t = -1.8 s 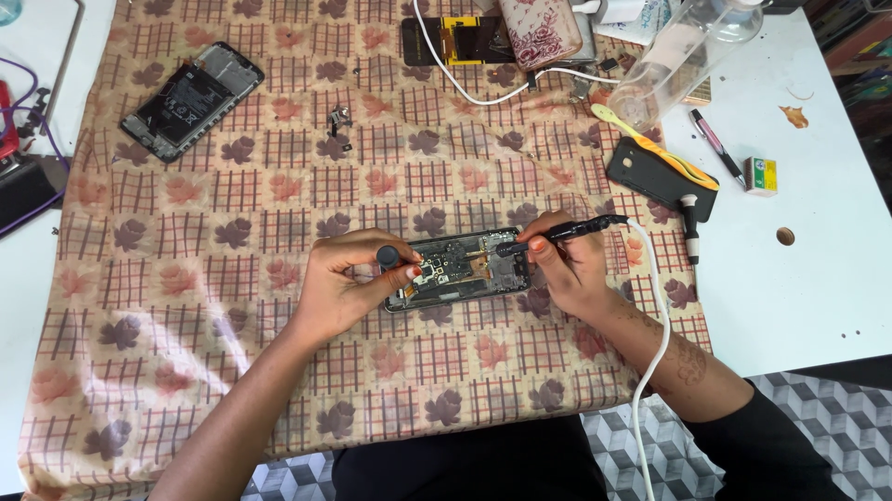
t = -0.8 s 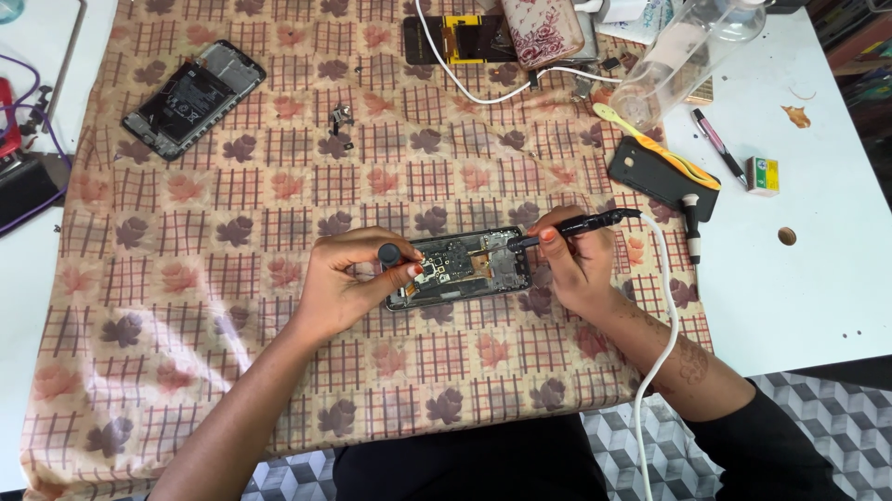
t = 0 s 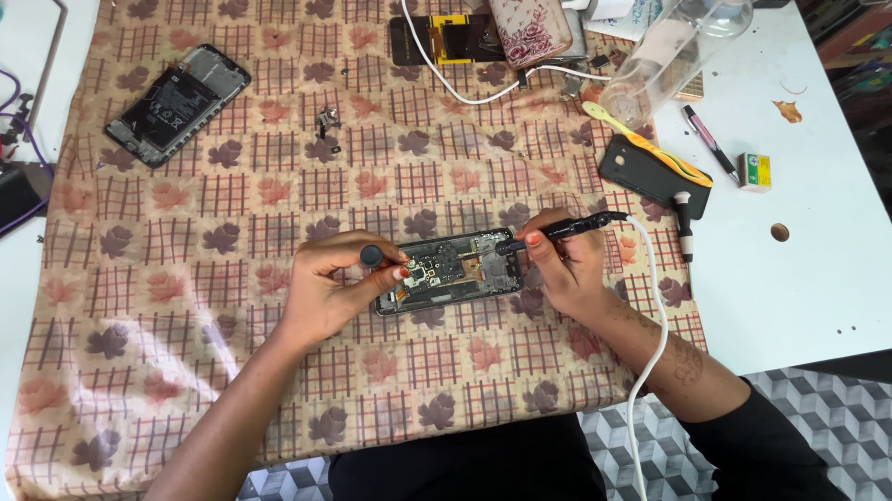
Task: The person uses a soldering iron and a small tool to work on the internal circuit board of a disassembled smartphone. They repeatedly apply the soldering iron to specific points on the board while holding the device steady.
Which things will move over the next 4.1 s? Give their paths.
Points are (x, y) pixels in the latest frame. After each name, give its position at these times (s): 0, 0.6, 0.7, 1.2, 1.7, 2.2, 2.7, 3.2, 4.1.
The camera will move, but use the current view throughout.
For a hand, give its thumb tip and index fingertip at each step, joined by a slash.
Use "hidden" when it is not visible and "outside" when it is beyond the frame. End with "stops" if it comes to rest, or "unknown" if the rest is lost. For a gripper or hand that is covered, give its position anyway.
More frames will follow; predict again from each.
black soldering iron with white cord: (556, 231) (548, 254) (548, 256) (556, 222) (556, 205) (557, 245) (556, 242) stops
right hand: (530, 235)/(525, 236) (519, 258)/(521, 250) (516, 260)/(520, 252) (537, 225)/(530, 229) (564, 192)/(546, 206) (539, 249)/(531, 246) (535, 248)/(530, 245) (534, 248)/(529, 245) (535, 239)/(529, 241)

